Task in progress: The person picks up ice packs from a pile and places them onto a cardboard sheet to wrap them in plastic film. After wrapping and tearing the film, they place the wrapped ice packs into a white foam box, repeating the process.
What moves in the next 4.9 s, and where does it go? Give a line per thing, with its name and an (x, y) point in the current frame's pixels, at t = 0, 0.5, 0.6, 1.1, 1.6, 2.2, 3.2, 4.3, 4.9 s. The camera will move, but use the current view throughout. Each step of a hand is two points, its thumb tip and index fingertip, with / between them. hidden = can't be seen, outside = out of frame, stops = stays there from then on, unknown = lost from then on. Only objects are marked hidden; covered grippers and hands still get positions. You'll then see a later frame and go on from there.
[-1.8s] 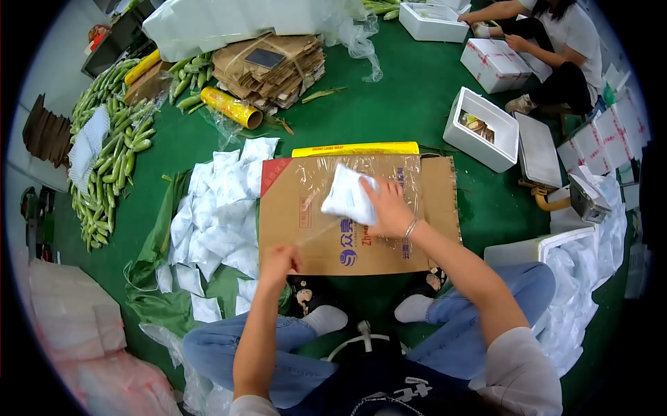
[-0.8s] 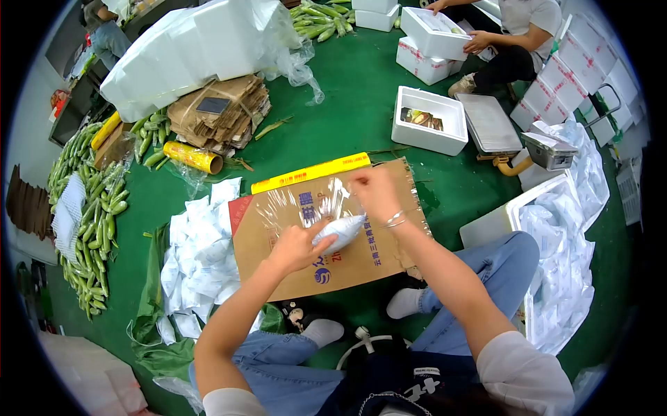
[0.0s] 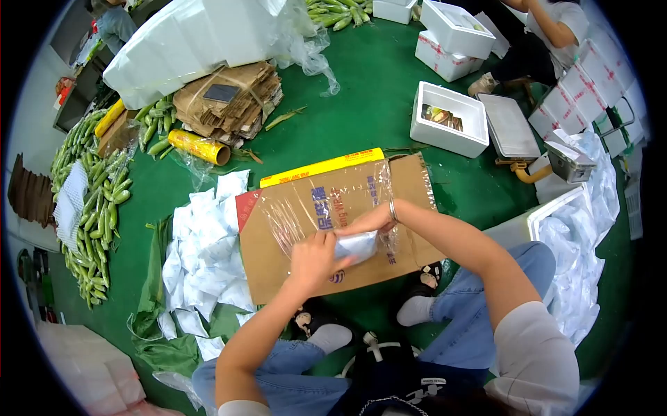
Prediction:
white ice pack: (352, 248) (339, 285) (352, 341) (347, 321) (330, 346) (337, 395) hidden hidden hidden
white ice pack: hidden hidden hidden hidden hidden hidden hidden (239, 240) (348, 210)
clear plastic film: (326, 213) (330, 213) (325, 210) (334, 211) (334, 211) (334, 211) (341, 216) (333, 215) (324, 202)
left hand: (353, 255)/(331, 239) (362, 276)/(372, 283) (387, 331)/(377, 338) (322, 311)/(357, 307) (320, 313)/(337, 309) (349, 402)/(342, 386) unknown
right hand: (343, 243)/(341, 248) (331, 248)/(321, 230) (334, 256)/(323, 232) (341, 275)/(338, 291) (321, 396)/(305, 380) (313, 391)/(323, 384) (282, 318)/(281, 313) (381, 267)/(379, 247) (356, 209)/(357, 203)

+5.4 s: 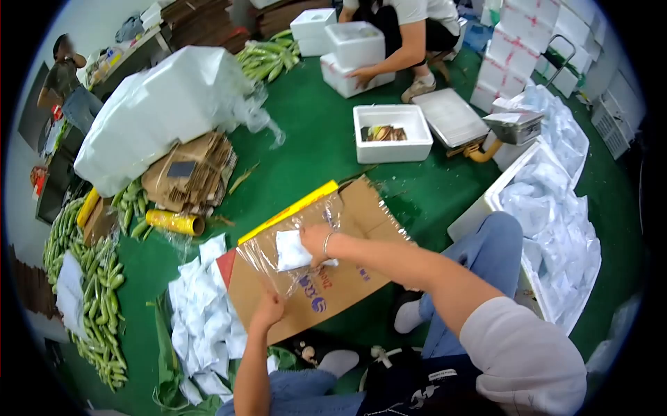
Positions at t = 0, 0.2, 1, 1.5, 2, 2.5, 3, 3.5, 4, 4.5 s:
white ice pack: (295, 250) (302, 266) (306, 248) (315, 306) (319, 273) (315, 309) (328, 358) (322, 347) (382, 366) (250, 381)
clear plastic film: (292, 244) (297, 245) (305, 226) (305, 260) (300, 247) (316, 253) (314, 261) stops
left hand: (281, 296)/(278, 296) (276, 273)/(277, 277) (298, 269)/(292, 245) (314, 292)/(311, 296) (320, 284)/(301, 265) (328, 287)/(341, 298) (347, 316)/(373, 326) (289, 331)/(310, 311) (350, 333)/(374, 330) (283, 392)/(267, 370)
right hand: (321, 266)/(305, 234) (324, 273)/(303, 245) (341, 236)/(334, 231) (344, 315)/(324, 290) (312, 279)/(305, 277) (292, 281)/(284, 275) (324, 346)/(315, 339) (330, 361)/(324, 332) (385, 391)/(368, 383) (257, 392)/(222, 382)

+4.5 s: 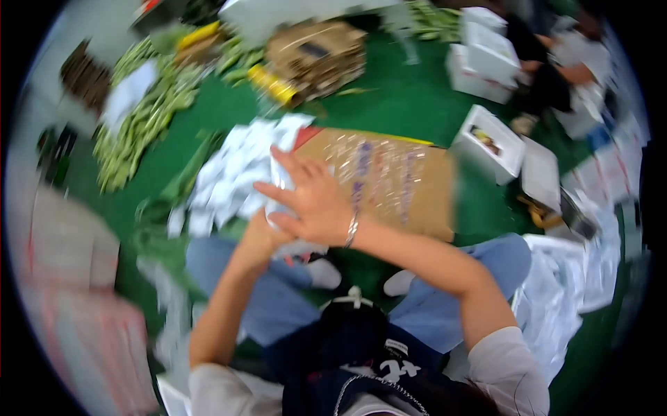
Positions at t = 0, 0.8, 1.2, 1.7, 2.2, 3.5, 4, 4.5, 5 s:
white ice pack: hidden (204, 250) (204, 250) (204, 250) (211, 256) (374, 164) (387, 179) (354, 221) (375, 188)
clear plastic film: (380, 182) (370, 173) (368, 171) (368, 171) (368, 171) (377, 154) (374, 153) (365, 169) (367, 161)
left hand: (300, 230)/(297, 211) outside (252, 244)/(240, 237) (262, 247)/(251, 239) (201, 267)/(204, 256) (360, 176)/(375, 149) (380, 181)/(379, 163) (358, 203)/(357, 206) (378, 181)/(368, 162)
right hand: (282, 214)/(266, 182) (326, 214)/(326, 212) (355, 220)/(355, 218) (359, 241)/(359, 238) (370, 222)/(369, 212) (375, 173)/(382, 152) (420, 152)/(420, 155) (376, 242)/(380, 198) (366, 159)/(358, 167)

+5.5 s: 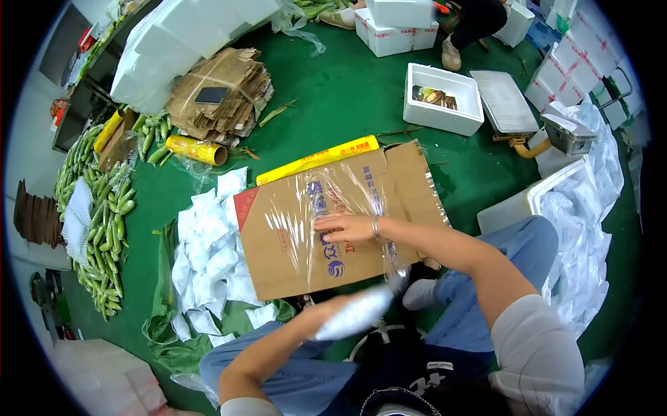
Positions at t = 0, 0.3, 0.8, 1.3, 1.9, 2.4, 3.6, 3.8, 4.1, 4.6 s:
white ice pack: (354, 314) (355, 353) (330, 292) (365, 344) outside hidden hidden hidden hidden hidden
white ice pack: hidden hidden hidden hidden hidden hidden (191, 350) (133, 369) (201, 388) (264, 363)
clear plastic film: (328, 213) (331, 214) (331, 214) (331, 214) (331, 214) (320, 220) (313, 221) (302, 252) (306, 415) (306, 415)
left hand: (371, 297)/(377, 315) (371, 332)/(374, 347) (299, 288)/(307, 275) (359, 332)/(374, 319) outside outside (186, 354)/(189, 348) (149, 378)/(143, 361) (263, 414)/(174, 391) unknown
right hand: (326, 242)/(315, 228) (351, 292)/(341, 291) (347, 295)/(343, 268) (347, 330)/(346, 310) outside/(247, 414) (298, 276)/(295, 274) (344, 251)/(343, 244) (318, 269)/(312, 256) (217, 386)/(194, 356) (245, 367)/(236, 345)

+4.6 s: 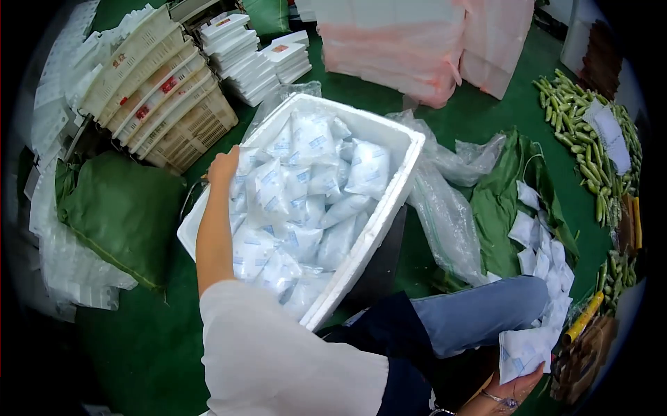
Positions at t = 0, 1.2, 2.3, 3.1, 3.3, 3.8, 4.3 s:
white ice pack: (525, 354) (503, 369) outside (510, 401) (509, 408) outside (488, 388)
large white foam box of ice packs: (302, 208) (319, 202) stops
clear plastic film: (509, 386) (509, 386) (500, 400) (506, 405) (507, 407) (511, 409) (490, 402)
left hand: (236, 144)/(223, 152) (368, 154)/(346, 141) (503, 380)/(511, 368) (513, 404)/(517, 404) (504, 400)/(513, 414) (500, 415)/outside (493, 393)/(492, 390)
right hand: (543, 364)/(544, 350) (520, 377)/(519, 360) (510, 415)/outside (497, 401)/(513, 402) (502, 403)/(511, 408) outside (467, 403)/(485, 409)

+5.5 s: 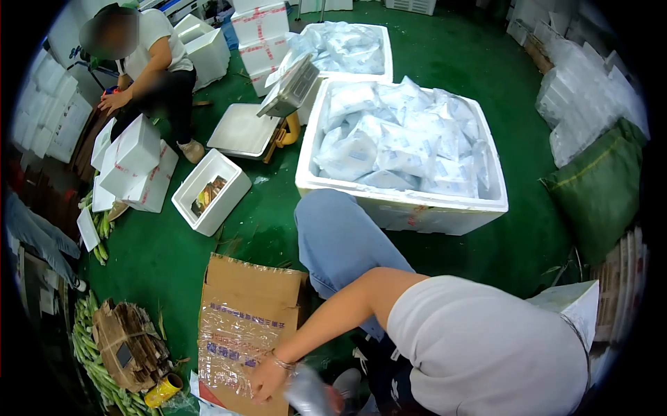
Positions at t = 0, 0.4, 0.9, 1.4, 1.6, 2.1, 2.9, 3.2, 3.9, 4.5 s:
white ice pack: (306, 393) (286, 377) (315, 383) (350, 386) outside hidden hidden hidden hidden hidden
white ice pack: hidden hidden hidden hidden hidden hidden hidden hidden outside (273, 334)
clear plastic film: (238, 348) (237, 346) (237, 346) (237, 346) (237, 346) (231, 361) (239, 372) (232, 370) (226, 375) (226, 375)
left hand: (322, 368)/(312, 361) (325, 366)/(311, 358) (333, 368)/(315, 358) (365, 393)/(346, 384) outside unknown
right hand: (261, 401)/(269, 391) (263, 362)/(263, 338) (340, 415)/(328, 404) (327, 393)/(324, 387) outside (220, 410)/(221, 411) (284, 410)/(284, 408) (279, 393)/(281, 390) outside (274, 335)/(266, 333)

